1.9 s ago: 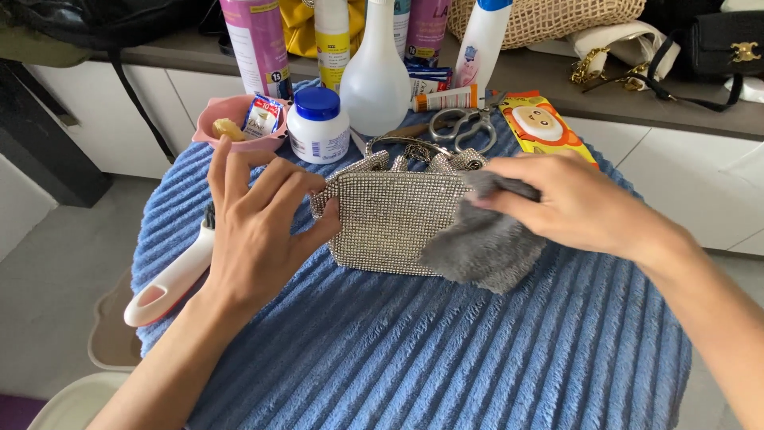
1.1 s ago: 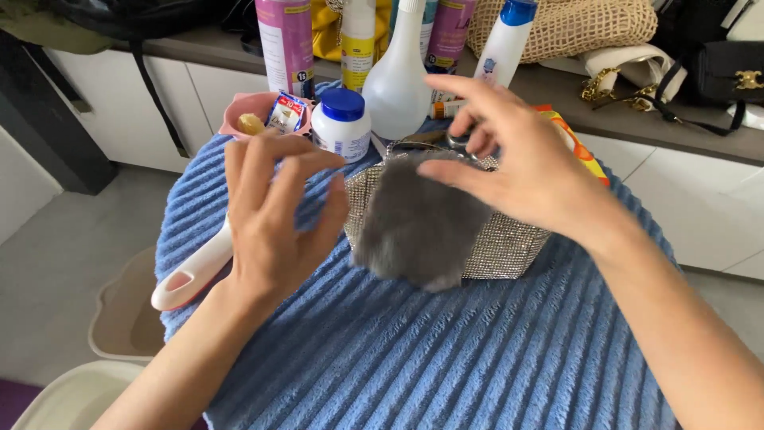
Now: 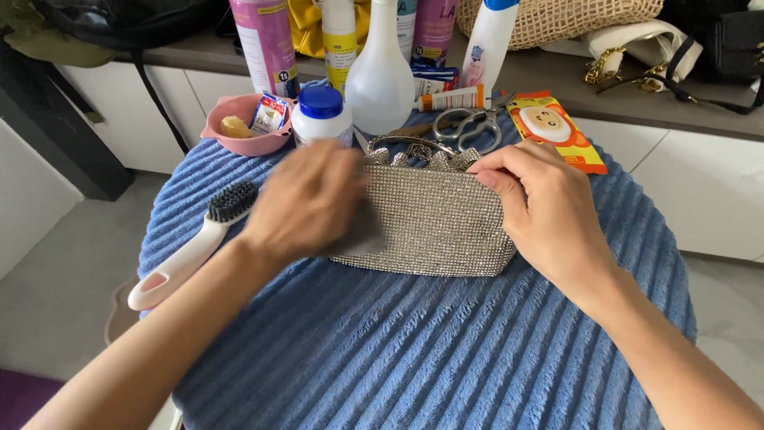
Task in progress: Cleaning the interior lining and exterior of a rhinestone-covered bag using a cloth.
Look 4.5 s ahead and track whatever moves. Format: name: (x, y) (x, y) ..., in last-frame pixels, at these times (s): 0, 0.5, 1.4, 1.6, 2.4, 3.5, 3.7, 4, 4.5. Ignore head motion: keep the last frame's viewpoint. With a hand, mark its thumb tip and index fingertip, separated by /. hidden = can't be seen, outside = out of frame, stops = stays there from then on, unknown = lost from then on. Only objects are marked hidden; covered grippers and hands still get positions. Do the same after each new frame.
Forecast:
silver rhinestone bag: (418, 219) (420, 220) (432, 220) (437, 218) (435, 245) (416, 204) (426, 210) (448, 213) (455, 214)
gray cleaning cloth: (356, 221) (366, 183) (405, 206) (389, 201) (432, 204) (508, 207) (520, 221) (497, 265) (423, 258)
left hand: (363, 179)/(357, 167) (366, 124)/(352, 78) (401, 176)/(435, 115) (380, 193)/(389, 152) (403, 223)/(435, 181) (486, 212)/(523, 182) (502, 245)/(548, 223) (477, 289)/(523, 284) (387, 285)/(432, 272)
right hand: (484, 172)/(475, 173) (495, 170)/(475, 169) (490, 178)/(481, 173) (488, 179)/(481, 176) (486, 176)/(477, 174) (589, 113)/(491, 142) (593, 113)/(487, 141) (591, 120)/(489, 146) (540, 137)/(493, 150)

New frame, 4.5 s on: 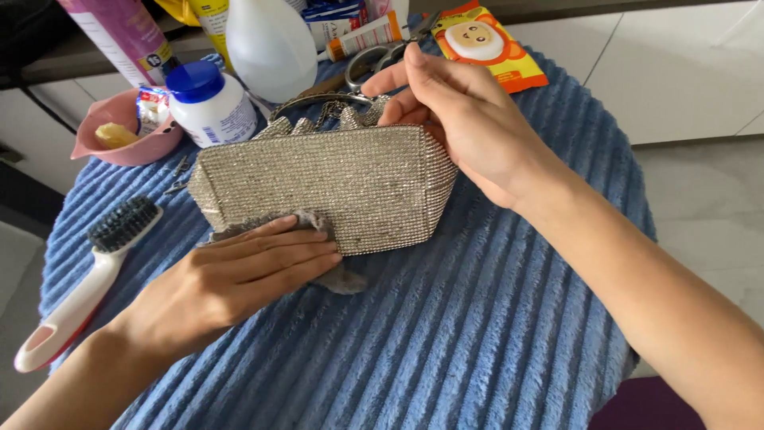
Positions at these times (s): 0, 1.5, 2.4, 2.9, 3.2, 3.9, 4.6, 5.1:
silver rhinestone bag: (325, 186) (318, 188) (322, 192) (321, 192) (325, 194) (317, 193) (318, 193) (331, 200)
gray cleaning cloth: (308, 245) (242, 247) (212, 167) (228, 281) (222, 131) (235, 262) (262, 251) (289, 157)
left hand: (283, 283)/(333, 255) (218, 273)/(242, 240) (185, 174)/(186, 140) (209, 308)/(226, 269) (212, 158)/(194, 113) (175, 254)/(241, 226) (237, 307)/(294, 267) (262, 164)/(282, 117)
right hand: (410, 62)/(370, 92) (369, 129)/(363, 111) (362, 153)/(360, 130) stops

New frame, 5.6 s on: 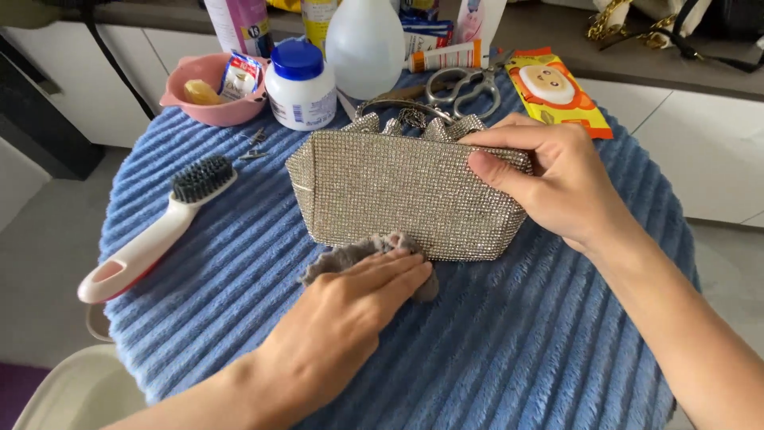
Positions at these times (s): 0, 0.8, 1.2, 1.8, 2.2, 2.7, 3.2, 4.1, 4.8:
silver rhinestone bag: (406, 192) (420, 184) (458, 204) (425, 190) (388, 167) (436, 193) (425, 190) (412, 193) (416, 197)
gray cleaning cloth: (376, 257) (416, 228) (512, 149) (448, 247) (541, 121) (486, 232) (469, 257) (268, 175) (307, 185)
left hand: (385, 304)/(430, 266) (421, 275)/(460, 238) (413, 165)/(522, 115) (451, 290)/(490, 261) (503, 175)/(601, 118) (500, 270)/(531, 242) (433, 306)/(493, 274) (208, 203)/(251, 159) (280, 253)/(308, 180)
right hand: (468, 164)/(459, 143) (546, 91)/(458, 151) (566, 78)/(488, 163) (600, 84)/(461, 153) (607, 92)/(552, 63) (643, 73)/(464, 151) (585, 77)/(459, 151) (479, 153)/(463, 153) (477, 156)/(462, 153)

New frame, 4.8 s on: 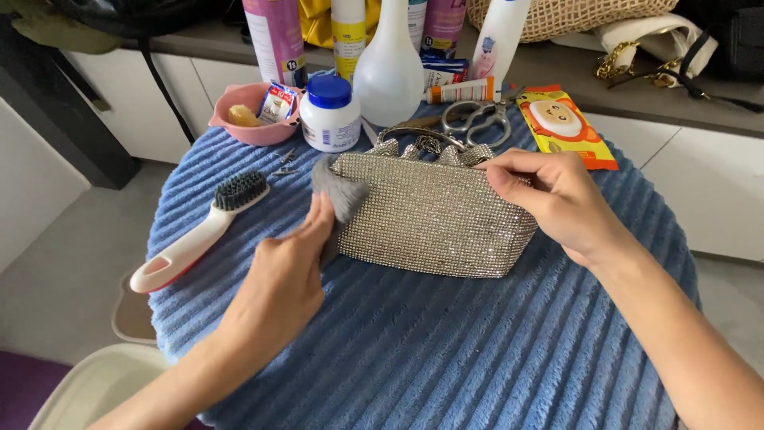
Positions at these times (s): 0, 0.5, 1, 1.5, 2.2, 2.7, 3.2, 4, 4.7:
gray cleaning cloth: (334, 197) (368, 150) (370, 219) (361, 260) (407, 170) (380, 249) (418, 162) (410, 234) (523, 187)
left hand: (307, 256)/(335, 193) (324, 184)/(364, 90) (355, 287)/(389, 227) (365, 307)/(361, 313) (362, 216)/(420, 163) (346, 321)/(399, 273) (370, 205)/(440, 150) (378, 208)/(420, 242) (544, 228)/(573, 180)
right hand: (486, 178)/(473, 175) (490, 172)/(474, 179) (488, 177)/(473, 171) (491, 177)/(474, 174) (490, 178)/(471, 172) (492, 181)/(474, 172) (491, 179)/(473, 170) (490, 175)/(471, 172) (606, 113)/(522, 123)

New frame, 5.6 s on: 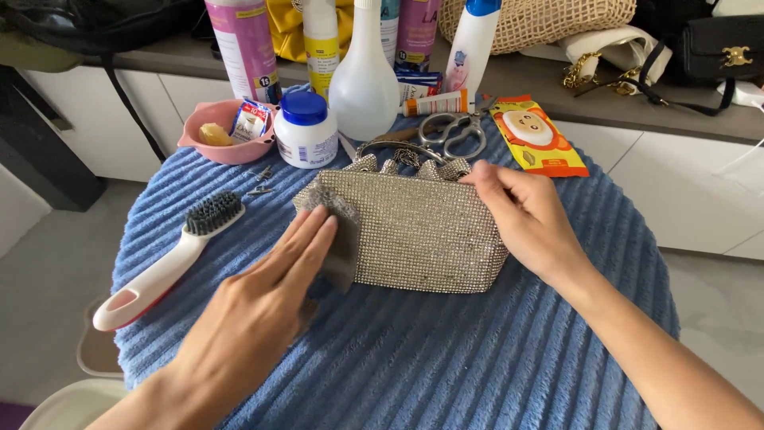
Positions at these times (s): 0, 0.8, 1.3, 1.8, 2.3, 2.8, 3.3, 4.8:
silver rhinestone bag: (406, 227) (369, 215) (403, 244) (403, 248) (390, 242) (392, 239) (393, 238) (390, 305)
gray cleaning cloth: (334, 233) (510, 202) (495, 245) (564, 207) (524, 223) (525, 217) (516, 209) (495, 257)
left hand: (291, 305)/(333, 219) (500, 184)/(527, 162) (484, 222)/(481, 187) (489, 208)/(487, 196) (480, 206)/(479, 200) (480, 208)/(483, 203) (479, 207)/(483, 201) (409, 401)/(400, 390)
right hand: (478, 169)/(454, 189) (493, 251)/(516, 192) (529, 254)/(505, 240) (578, 209)/(546, 183) (519, 232)/(512, 212) (517, 231)/(515, 221) (517, 225)/(506, 216) (480, 269)/(456, 255)

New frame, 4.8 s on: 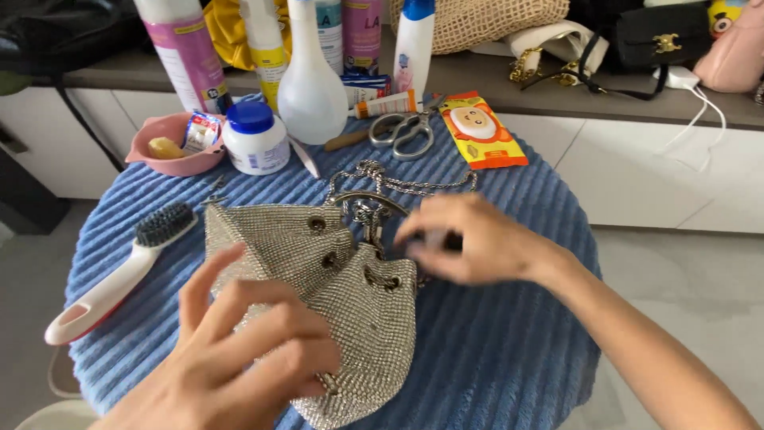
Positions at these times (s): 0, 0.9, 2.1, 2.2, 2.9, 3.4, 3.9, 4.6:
silver rhinestone bag: (328, 293) (304, 301) (380, 194) (390, 193) (399, 206) (389, 191) (359, 196) (376, 206)
gray cleaning cloth: (432, 242) (401, 324) (503, 179) (508, 171) (529, 243) (508, 234) (460, 212) (515, 255)
left hand: (331, 371)/(326, 364) (337, 426)/(311, 383) (321, 280)/(294, 232) (338, 274)/(327, 199) (386, 285)/(345, 137) (387, 306)/(346, 136) (350, 299)/(301, 156) (358, 238)/(337, 222)
right hand: (420, 255)/(398, 244) (404, 339)/(355, 324) (462, 158)/(483, 152) (461, 162)/(483, 154) (456, 190)/(445, 214) (466, 230)/(489, 238) (425, 196)/(415, 181) (452, 201)/(453, 210)

